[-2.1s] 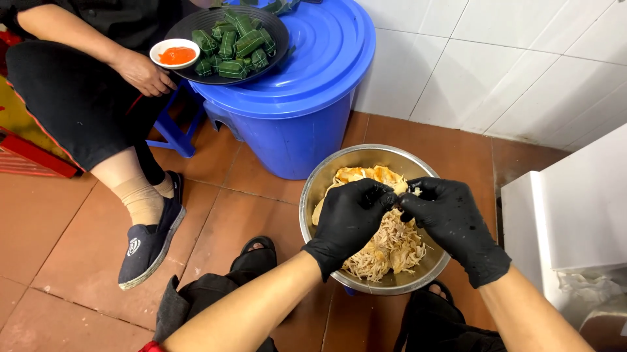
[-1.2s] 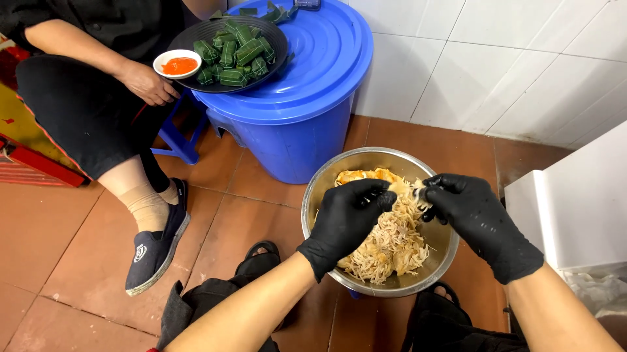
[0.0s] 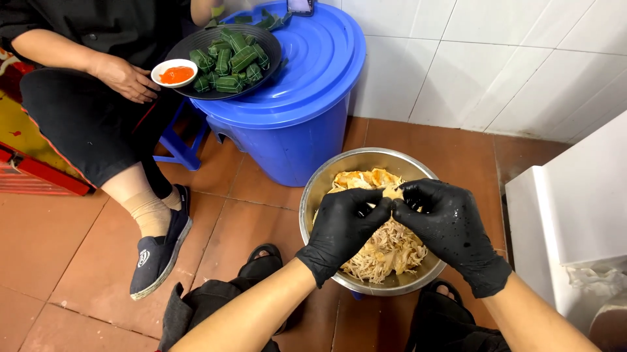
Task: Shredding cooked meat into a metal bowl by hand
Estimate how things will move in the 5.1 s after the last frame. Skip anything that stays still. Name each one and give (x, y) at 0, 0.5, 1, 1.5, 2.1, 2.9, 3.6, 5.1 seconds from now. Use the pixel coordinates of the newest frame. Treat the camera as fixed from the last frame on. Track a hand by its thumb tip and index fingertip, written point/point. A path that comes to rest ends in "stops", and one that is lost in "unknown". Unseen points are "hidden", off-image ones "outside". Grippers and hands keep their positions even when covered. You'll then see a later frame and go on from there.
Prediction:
pale cooked chicken piece: (393, 193) (391, 192) (391, 192) (406, 186) (399, 185) (394, 192) stops
left hand: (391, 201)/(384, 197) (384, 198)/(382, 192) (380, 197)/(382, 193) (389, 200)/(392, 201) (392, 201)/(388, 200) (388, 198)/(382, 198) (388, 202)/(381, 202) (367, 191)/(372, 185)
right hand: (389, 203)/(399, 199) (387, 203)/(394, 197) (386, 195)/(395, 196) (403, 188)/(407, 188) (396, 190)/(402, 188) (387, 196)/(393, 195) (386, 199)/(386, 197) (402, 204)/(402, 193)

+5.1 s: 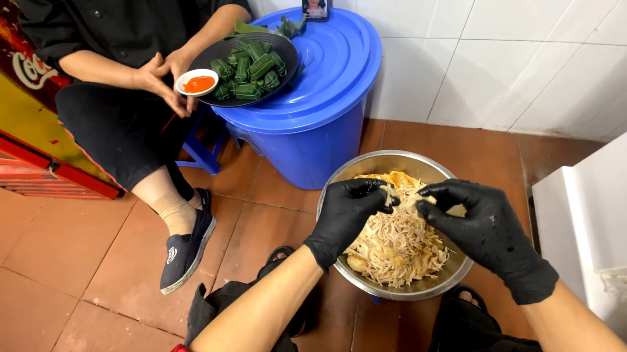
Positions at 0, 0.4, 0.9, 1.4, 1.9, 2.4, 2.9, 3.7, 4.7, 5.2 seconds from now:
pale cooked chicken chunk: hidden hidden hidden hidden (386, 228) (401, 207) (416, 217) (406, 196) (410, 200) (413, 205)
left hand: (385, 195)/(391, 188) (403, 204)/(404, 194) (387, 210)/(395, 193) (392, 199)/(388, 196) (386, 221)/(383, 205) (406, 215)/(405, 199) (377, 200)/(386, 180) (405, 200)/(398, 201) (407, 211)/(399, 219) (413, 207)/(411, 204)
right hand: (422, 208)/(421, 197) (419, 207)/(417, 199) (421, 205)/(438, 214) (391, 254)/(396, 239) (378, 244)/(389, 231) (405, 213)/(409, 206) (413, 226)/(414, 209) (404, 209)/(404, 210) (422, 216)/(416, 219) (414, 201)/(416, 204)

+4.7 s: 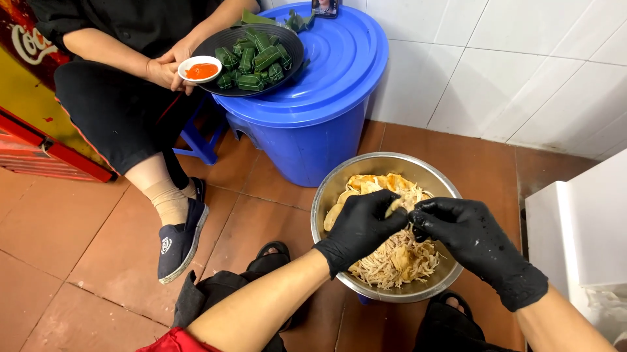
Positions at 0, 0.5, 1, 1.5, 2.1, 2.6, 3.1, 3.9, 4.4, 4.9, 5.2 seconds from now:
pale cooked chicken chunk: (406, 202) (408, 208) (406, 209) (404, 208) (403, 203) (434, 194) (451, 180) (412, 197) (432, 190) (430, 186) (399, 197)
left hand: (403, 213)/(394, 220) (409, 210)/(406, 207) (401, 209)/(405, 206) (402, 209)/(397, 206) (400, 204)/(401, 213) (397, 204)/(387, 210) (406, 205)/(403, 205) (403, 205)/(394, 202) (397, 201)/(389, 198) (391, 194)/(384, 194) (403, 201)/(391, 198)
right hand: (417, 219)/(410, 221) (410, 203)/(411, 206) (409, 205)/(413, 208) (404, 204)/(407, 210) (410, 205)/(403, 210) (438, 199)/(432, 195) (441, 180)/(440, 185) (408, 208)/(420, 218) (415, 194)/(424, 197) (420, 188)/(425, 195) (410, 199)/(396, 194)

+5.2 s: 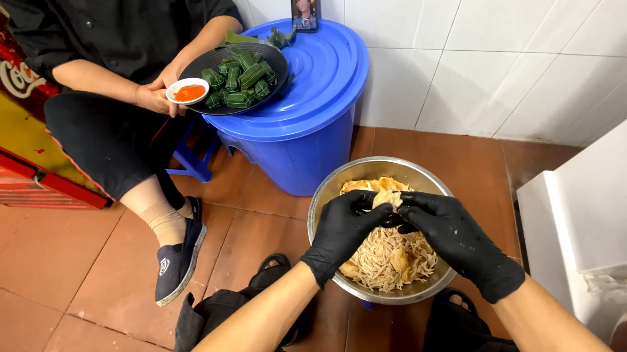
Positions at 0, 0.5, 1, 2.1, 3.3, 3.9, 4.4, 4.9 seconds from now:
pale cooked chicken chunk: (388, 200) (393, 204) (410, 195) (404, 211) (397, 203) hidden hidden hidden
golden cooked chicken chunk: (400, 260) (400, 260) (400, 260) (400, 260) (400, 260) (400, 234) (400, 210) (391, 206)
left hand: (392, 205)/(381, 202) (391, 217)/(387, 216) (386, 203)/(390, 212) (387, 207)/(387, 208) (390, 208)/(377, 210) (377, 216)/(379, 208) (395, 219)/(389, 207) (393, 212)/(382, 211)
right hand: (398, 203)/(385, 198) (389, 213)/(398, 206) (419, 199)/(416, 190) (402, 217)/(400, 216) (407, 218)/(410, 205) (396, 259)/(411, 258) (392, 212)/(410, 223) (386, 215)/(400, 218)

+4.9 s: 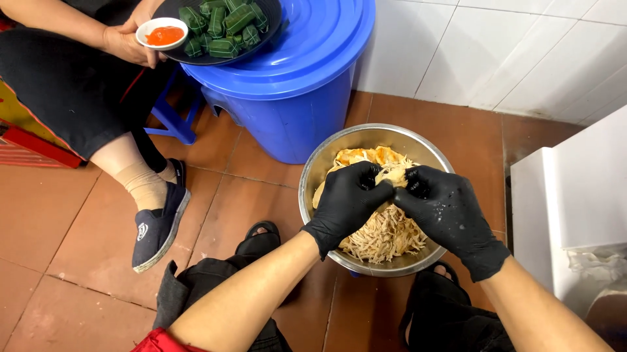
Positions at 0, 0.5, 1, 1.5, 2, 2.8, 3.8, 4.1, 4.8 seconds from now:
golden cooked chicken chunk: (392, 177) (395, 175) (391, 172) (392, 169) (384, 167) (383, 177) hidden hidden (347, 198)
left hand: (392, 184)/(380, 182) (399, 184)/(398, 176) (398, 180)/(395, 184) (390, 173)/(392, 174) (388, 166)/(388, 174) (403, 180)/(384, 174) unknown
right hand: (384, 187)/(399, 191) (403, 175)/(409, 173) (398, 183)/(399, 181) (400, 182)/(401, 178) (399, 179)/(395, 176) (403, 182)/(402, 180) (218, 249)/(209, 237) (202, 263)/(199, 253) (367, 202)/(368, 198)

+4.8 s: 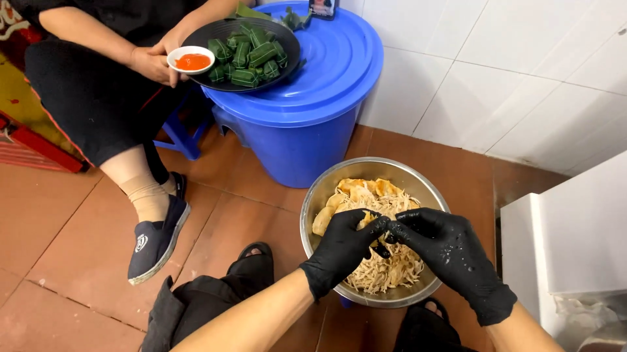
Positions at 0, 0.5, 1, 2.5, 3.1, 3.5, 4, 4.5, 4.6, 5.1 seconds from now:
golden cooked chicken chunk: (375, 223) (377, 222) (374, 218) (387, 221) (393, 219) (393, 225) (390, 216) (382, 214) (396, 216) (402, 213)
left hand: (388, 219)/(387, 231) (396, 220)/(395, 222) (394, 218)/(392, 222) (389, 233)/(394, 202) (392, 237)/(390, 199) (403, 221)/(398, 219) (392, 212)/(395, 219) (387, 212)/(383, 223) (396, 211)/(394, 220) (393, 215)/(397, 216)
right hand: (395, 229)/(394, 225) (401, 227)/(401, 223) (408, 220)/(416, 216) (391, 235)/(395, 227) (391, 226)/(404, 226) (398, 224)/(408, 224) (408, 222)/(405, 216) (405, 231)/(406, 221) (405, 229)/(403, 223) (416, 225)/(416, 212)

